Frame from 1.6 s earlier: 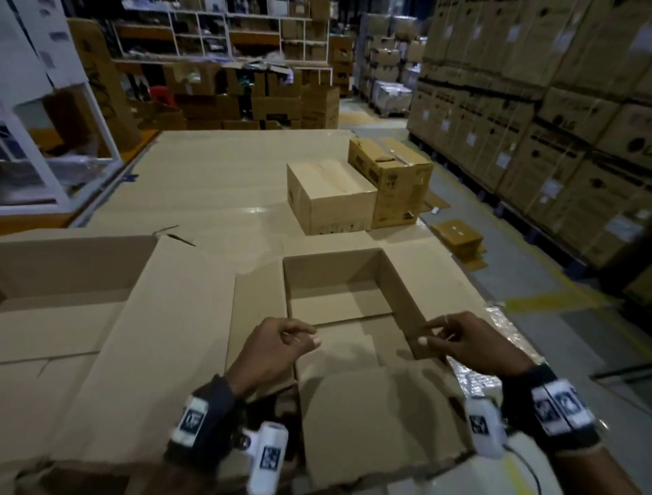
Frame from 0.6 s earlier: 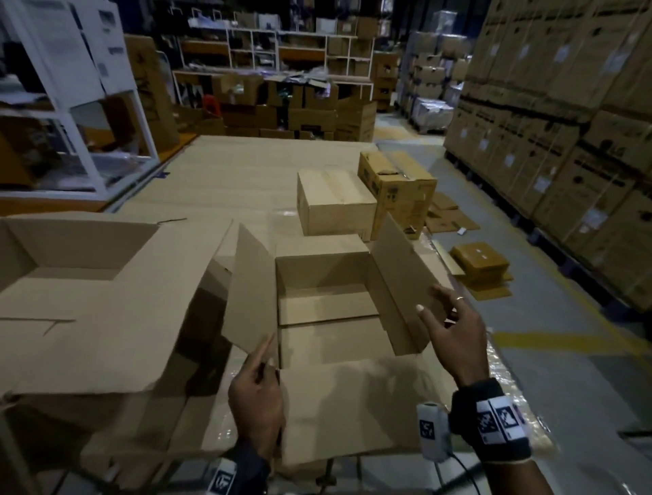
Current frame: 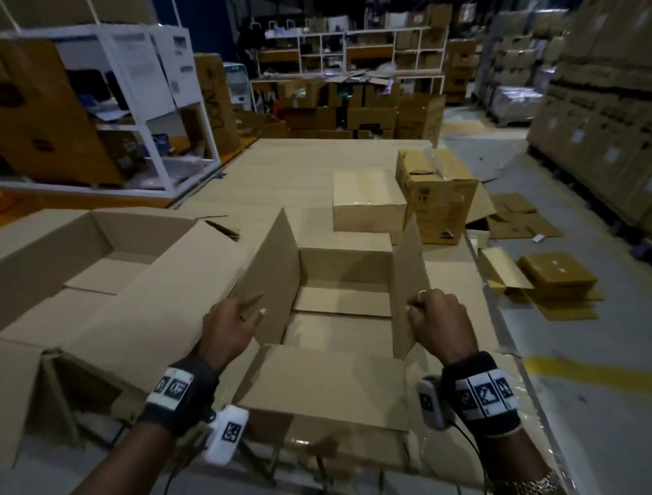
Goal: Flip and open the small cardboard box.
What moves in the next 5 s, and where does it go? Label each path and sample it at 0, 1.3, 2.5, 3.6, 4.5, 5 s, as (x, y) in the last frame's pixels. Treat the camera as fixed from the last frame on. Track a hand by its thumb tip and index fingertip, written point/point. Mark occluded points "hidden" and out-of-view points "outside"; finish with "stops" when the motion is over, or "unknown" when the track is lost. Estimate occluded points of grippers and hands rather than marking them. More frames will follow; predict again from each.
plain brown open cardboard box: (341, 322) (122, 238) (112, 286) (149, 277) (159, 276) (161, 263)
left hand: (263, 308)/(263, 288) outside outside outside outside outside
right hand: (412, 308)/(409, 308) (160, 231)/(149, 210) (70, 255)/(70, 246) (76, 309)/(89, 300) outside/(22, 315) outside

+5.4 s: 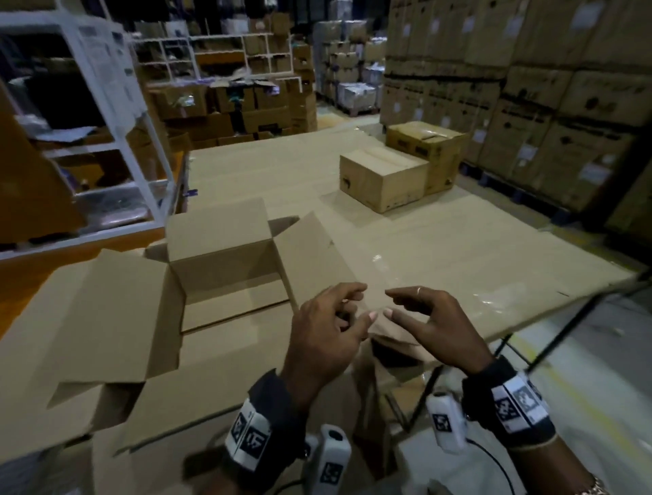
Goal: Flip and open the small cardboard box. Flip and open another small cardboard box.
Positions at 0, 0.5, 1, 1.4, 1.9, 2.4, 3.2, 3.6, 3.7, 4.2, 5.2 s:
light taped cardboard box with white labels: (382, 178) (382, 178) (382, 178) (382, 178) (385, 174) (373, 180) (414, 211) (430, 234) (432, 232) (447, 243) (473, 234)
left hand: (375, 313)/(369, 286) (488, 281)/(482, 267) (459, 244)/(453, 234) (418, 187)/(411, 183) (396, 176)/(387, 166) (381, 170)/(377, 165) (437, 190)/(422, 187) (454, 226)/(436, 222) (456, 230)/(439, 225) (490, 280)/(466, 267) (515, 186)/(478, 174)
right hand: (386, 312)/(384, 294) (501, 292)/(499, 282) (504, 228)/(500, 219) (466, 169)/(463, 159) (425, 161)/(425, 155) (412, 165)/(412, 159) (473, 181)/(468, 180) (496, 219)/(499, 222) (499, 222)/(504, 228) (529, 272)/(537, 271) (547, 182)/(539, 166)

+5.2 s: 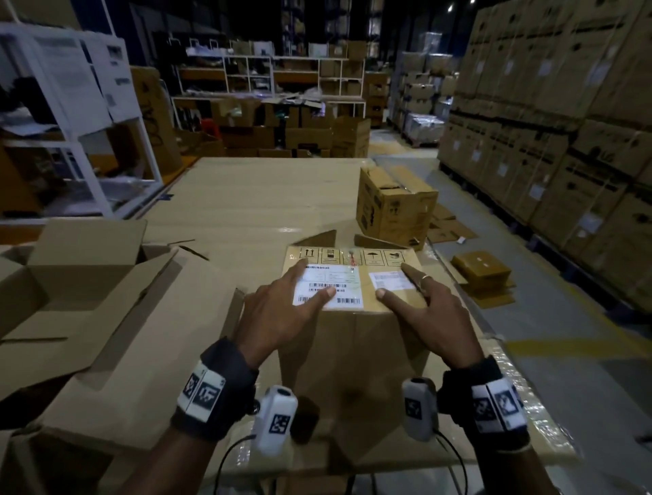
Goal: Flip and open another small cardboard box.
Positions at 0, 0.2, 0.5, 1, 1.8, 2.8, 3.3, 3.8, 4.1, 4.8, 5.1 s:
light taped cardboard box with white labels: (352, 322) (350, 321) (338, 325) (346, 331) (373, 335) (360, 326) (356, 319) (310, 330) (317, 342) (333, 341) (328, 339)
left hand: (328, 284)/(306, 253) (329, 300)/(302, 255) (317, 367)/(302, 304) (304, 415)/(317, 376) (388, 309)/(403, 290) (387, 297)/(402, 297) (342, 330)/(333, 300) (281, 355)/(224, 317) (275, 374)/(265, 365) (290, 351)/(284, 348) (285, 345)/(268, 335)
right hand: (381, 289)/(405, 261) (378, 304)/(401, 265) (369, 358)/(388, 321) (396, 405)/(407, 371) (413, 331)/(423, 301) (405, 323)/(403, 318) (358, 346)/(360, 330) (292, 318)/(269, 306) (291, 339)/(274, 347) (292, 309)/(285, 311) (330, 315)/(316, 305)

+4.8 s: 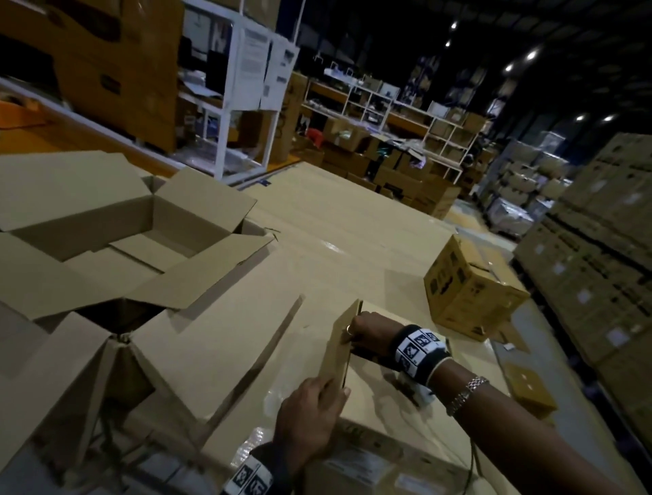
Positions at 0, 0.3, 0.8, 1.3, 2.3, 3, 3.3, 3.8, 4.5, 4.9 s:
light taped cardboard box with white labels: (392, 398) (388, 393) (403, 401) (396, 413) (400, 408) (401, 409) (396, 394) (395, 363) (381, 369) (389, 387)
left hand: (350, 386)/(338, 378) (346, 377)/(329, 357) (370, 352)/(367, 369) (379, 433)/(371, 428) (376, 431)/(366, 429) (374, 358)/(387, 341) (361, 359)/(379, 341) (375, 314)/(389, 295) (368, 304)/(384, 308) (367, 316)/(371, 307)
right hand: (355, 342)/(346, 341) (394, 369)/(381, 351) (463, 397)/(468, 428) (417, 478)/(412, 440) (428, 463)/(429, 467) (430, 369)/(423, 360) (412, 386)/(420, 381) (419, 325)/(426, 299) (408, 323)/(410, 323) (423, 343)/(423, 339)

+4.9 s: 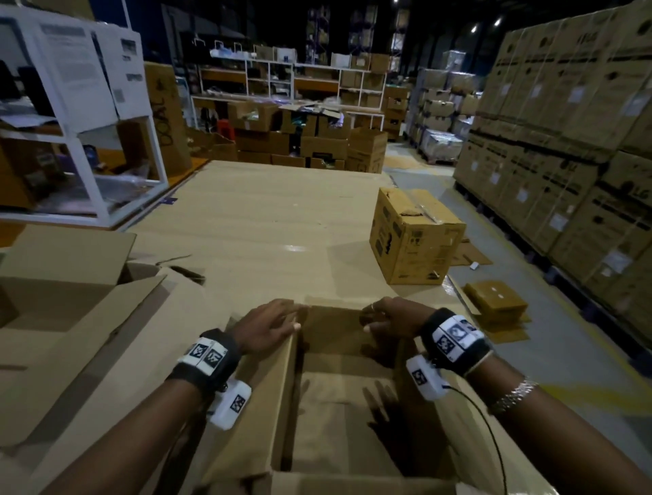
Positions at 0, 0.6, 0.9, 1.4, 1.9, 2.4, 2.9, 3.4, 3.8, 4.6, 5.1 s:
light taped cardboard box with white labels: (346, 393) (350, 394) (347, 394) (343, 395) (335, 387) (318, 382) (264, 300) (111, 232) (13, 243) (40, 315) (100, 359)
left hand: (299, 324)/(304, 308) (300, 462)/(308, 419) (272, 458)/(256, 425) (262, 463)/(222, 427) (270, 430)/(271, 382) (263, 425)/(270, 359) (107, 363)/(64, 274) unknown
right hand: (367, 330)/(369, 322) outside/(397, 457) (394, 475)/(395, 447) outside/(451, 470) (481, 447)/(495, 399) (464, 398)/(452, 382) (412, 329)/(419, 301) (76, 281)/(83, 222) outside outside outside

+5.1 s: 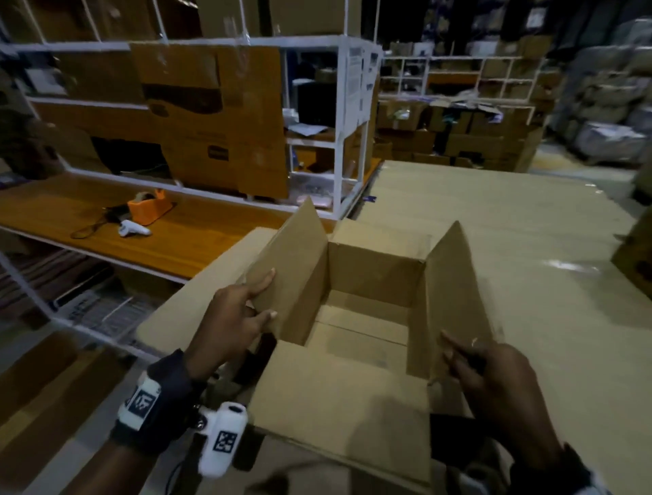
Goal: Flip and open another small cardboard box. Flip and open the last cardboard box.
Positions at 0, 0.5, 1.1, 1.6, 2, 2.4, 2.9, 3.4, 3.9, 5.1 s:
light taped cardboard box with white labels: (362, 337) (374, 330) (377, 322) (375, 313) (373, 319) (359, 298) (359, 298) (359, 298) hidden hidden
yellow-brown printed cardboard box: (636, 250) (636, 250) (636, 250) (636, 250) (636, 250) (636, 250) (636, 250) (636, 250) (636, 250) outside
left hand: (276, 314)/(272, 267) (269, 317)/(265, 284) (272, 324)/(270, 292) (315, 420)/(333, 356) (333, 448)/(343, 359) (458, 458)/(457, 400) outside outside outside outside
right hand: (445, 354)/(437, 343) (457, 356)/(458, 338) (470, 364)/(467, 344) (366, 461)/(369, 377) (356, 472)/(369, 379) (446, 477)/(447, 423) outside outside outside outside

